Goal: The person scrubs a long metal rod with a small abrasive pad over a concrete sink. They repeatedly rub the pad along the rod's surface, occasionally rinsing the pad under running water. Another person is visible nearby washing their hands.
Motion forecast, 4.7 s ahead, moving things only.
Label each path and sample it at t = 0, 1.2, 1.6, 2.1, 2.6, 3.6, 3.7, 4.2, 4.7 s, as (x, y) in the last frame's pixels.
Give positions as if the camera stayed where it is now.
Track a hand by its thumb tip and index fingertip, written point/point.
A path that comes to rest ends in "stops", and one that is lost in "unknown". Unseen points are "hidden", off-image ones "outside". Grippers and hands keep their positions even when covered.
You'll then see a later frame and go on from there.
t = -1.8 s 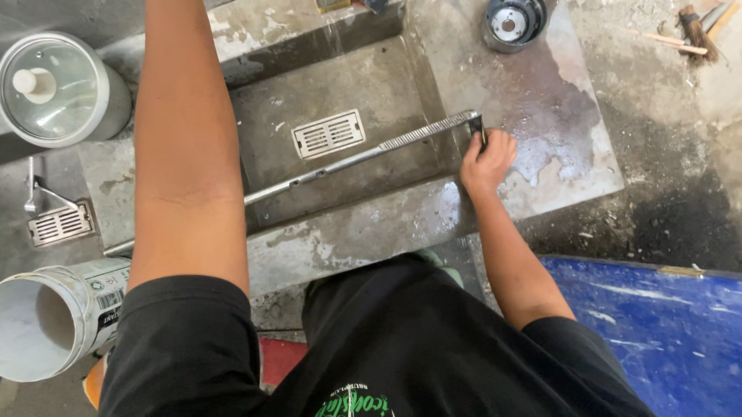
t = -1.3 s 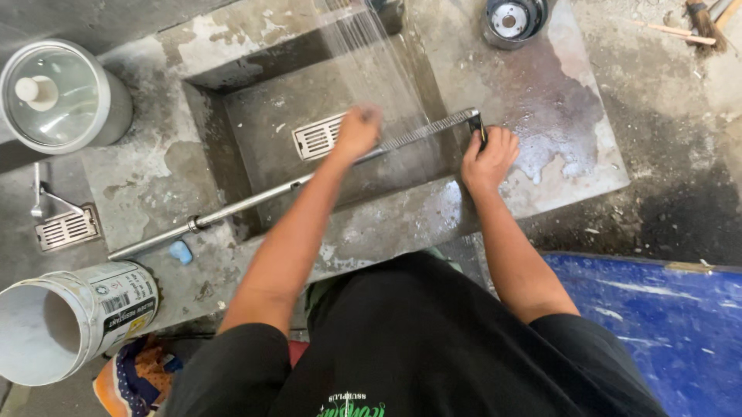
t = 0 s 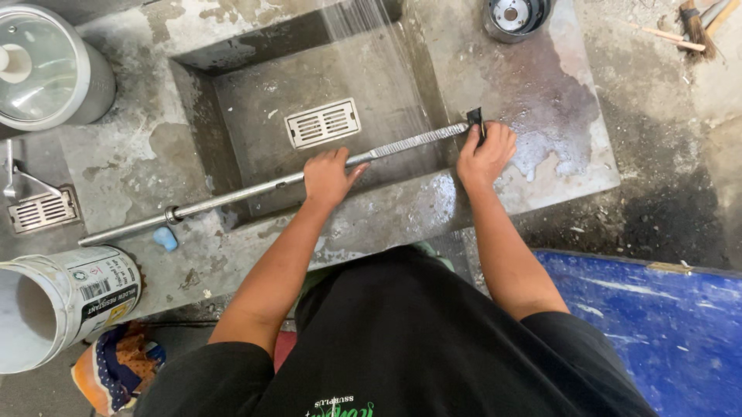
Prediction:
long steel rod with toothed end: (281, 182) (265, 185) (258, 186) (262, 189) (258, 188) (257, 185) (255, 187) (252, 188) (248, 188)
small black abrasive pad: (475, 123) (407, 146) (398, 147) (397, 144) (399, 150) (401, 147) (394, 140) (390, 139) (375, 148)
left hand: (367, 167)/(343, 161) (355, 168)/(332, 165) (349, 168)/(327, 165) (352, 170)/(330, 167) (350, 171)/(328, 169) (348, 167)/(326, 164) (348, 168)/(326, 165) (343, 169)/(321, 166) (338, 170)/(317, 168)
right hand: (474, 127)/(482, 124) (405, 150)/(411, 145) (401, 152)/(403, 145) (405, 156)/(406, 149) (402, 156)/(404, 151) (400, 152)/(403, 147) (399, 150)/(403, 147) (395, 155)/(399, 152) (376, 157)/(382, 158)

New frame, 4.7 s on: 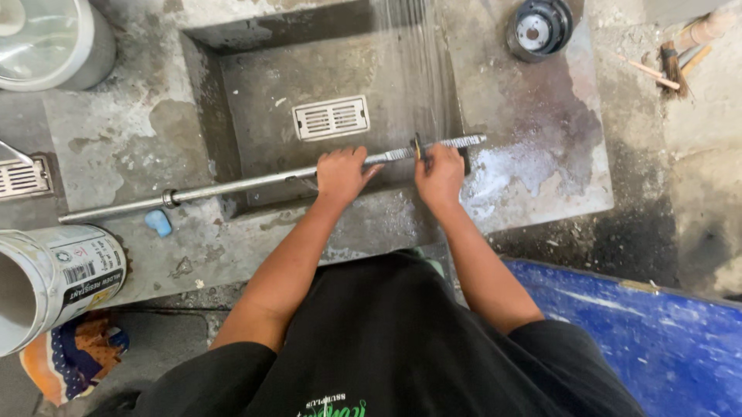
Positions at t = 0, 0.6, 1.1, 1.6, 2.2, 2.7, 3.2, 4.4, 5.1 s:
long steel rod with toothed end: (276, 177) (274, 176) (269, 176) (265, 178) (261, 177) (268, 177) (272, 179) (282, 183) (289, 187)
small black abrasive pad: (421, 149) (419, 153) (410, 146) (399, 141) (399, 147) (404, 143) (414, 156) (467, 166) (469, 161)
left hand: (381, 168)/(359, 164) (379, 168)/(358, 162) (376, 165)/(354, 159) (373, 167)/(352, 162) (371, 167)/(350, 162) (376, 168)/(354, 163) (381, 172)/(359, 167) (389, 175)/(367, 170) (395, 180)/(373, 174)
right hand: (420, 159)/(428, 161) (418, 158)/(424, 153) (410, 154)/(419, 159) (401, 155)/(408, 153) (400, 158)/(406, 154) (405, 159)/(412, 155) (409, 161)/(418, 160) (461, 172)/(468, 173) (464, 163)/(475, 160)

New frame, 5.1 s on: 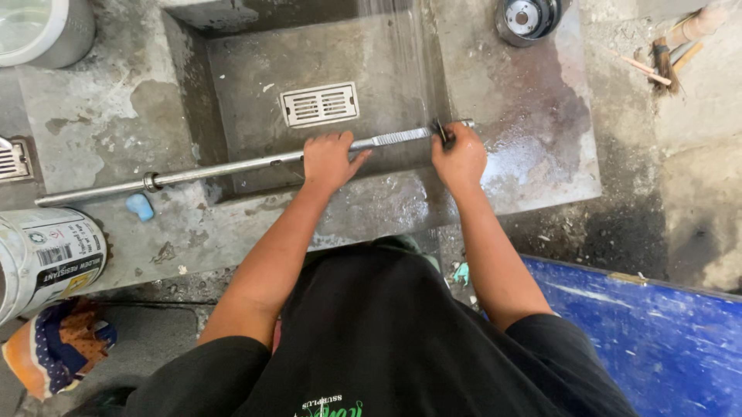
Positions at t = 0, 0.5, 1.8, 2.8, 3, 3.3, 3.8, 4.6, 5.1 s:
long steel rod with toothed end: (260, 162) (260, 163) (260, 163) (248, 154) (244, 156) (241, 157) (237, 158) (240, 161) (243, 161)
small black abrasive pad: (443, 134) (427, 137) (436, 165) (444, 115) (437, 117) (429, 108) (420, 113) (423, 115) (430, 120)
left hand: (367, 154)/(345, 148) (410, 139)/(399, 133) (426, 162)/(427, 156) (384, 131)/(370, 114) (370, 133)/(351, 126) (365, 129)/(346, 125) (358, 128)/(339, 125) (361, 132)/(344, 129) (365, 132)/(346, 130)
right hand: (437, 137)/(448, 133) (434, 139)/(429, 137) (440, 169)/(447, 156) (436, 120)/(442, 116) (432, 115)/(439, 112) (423, 110)/(430, 105) (415, 109)/(422, 105) (418, 114)/(425, 108) (423, 115)/(430, 113)

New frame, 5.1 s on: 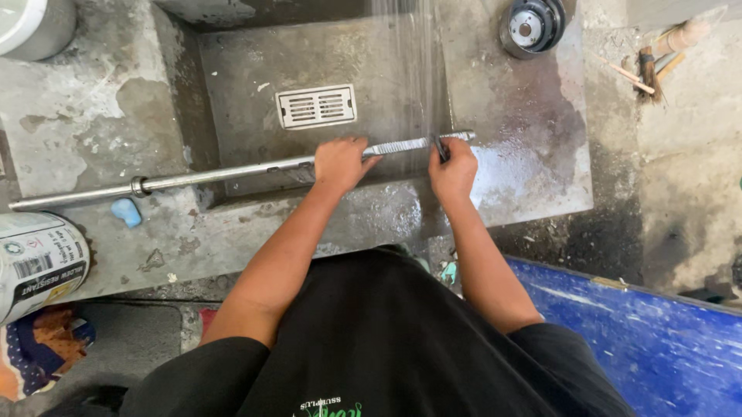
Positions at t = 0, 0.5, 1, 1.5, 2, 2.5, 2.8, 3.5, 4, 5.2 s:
long steel rod with toothed end: (247, 169) (247, 168) (264, 174) stops
small black abrasive pad: (441, 148) (431, 143) (475, 157) (495, 163) (444, 178) (455, 182) (462, 189) (416, 203) (399, 199) (420, 215)
right hand: (434, 144)/(441, 142) (425, 145)/(433, 140) (466, 159)/(473, 166) (496, 165)/(486, 164) (455, 174)/(456, 172) (463, 192)/(469, 185) (469, 197)/(473, 189) (425, 209)/(430, 201) (407, 203)/(416, 201) (430, 201)/(432, 205)

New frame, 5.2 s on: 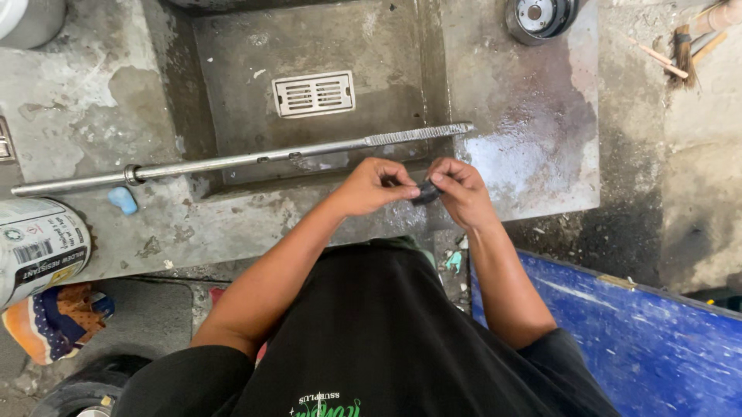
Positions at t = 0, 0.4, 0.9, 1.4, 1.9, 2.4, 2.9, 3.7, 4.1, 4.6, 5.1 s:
long steel rod with toothed end: (247, 159) (247, 159) (247, 159) (247, 159) (248, 163) (258, 158) (260, 157) (269, 151) stops
small black abrasive pad: (425, 191) (425, 173) (412, 174) (446, 138) (445, 139) (457, 129) (454, 137) (457, 128) stops
left hand: (416, 193)/(411, 192) (421, 174)/(416, 169) (404, 174)/(392, 173) (437, 136)/(426, 140) (408, 142)/(394, 133) (445, 120)/(450, 112) (425, 141)/(416, 124) (408, 138)/(390, 131) (408, 139)/(391, 132) (407, 140)/(391, 133) (415, 139)/(391, 136)
right hand: (436, 177)/(437, 181) (426, 174)/(424, 168) (401, 185)/(400, 183) (434, 155)/(434, 148) (441, 141)/(447, 138) (448, 134)/(457, 130) (447, 134)/(454, 133) (452, 123)/(457, 125) stops

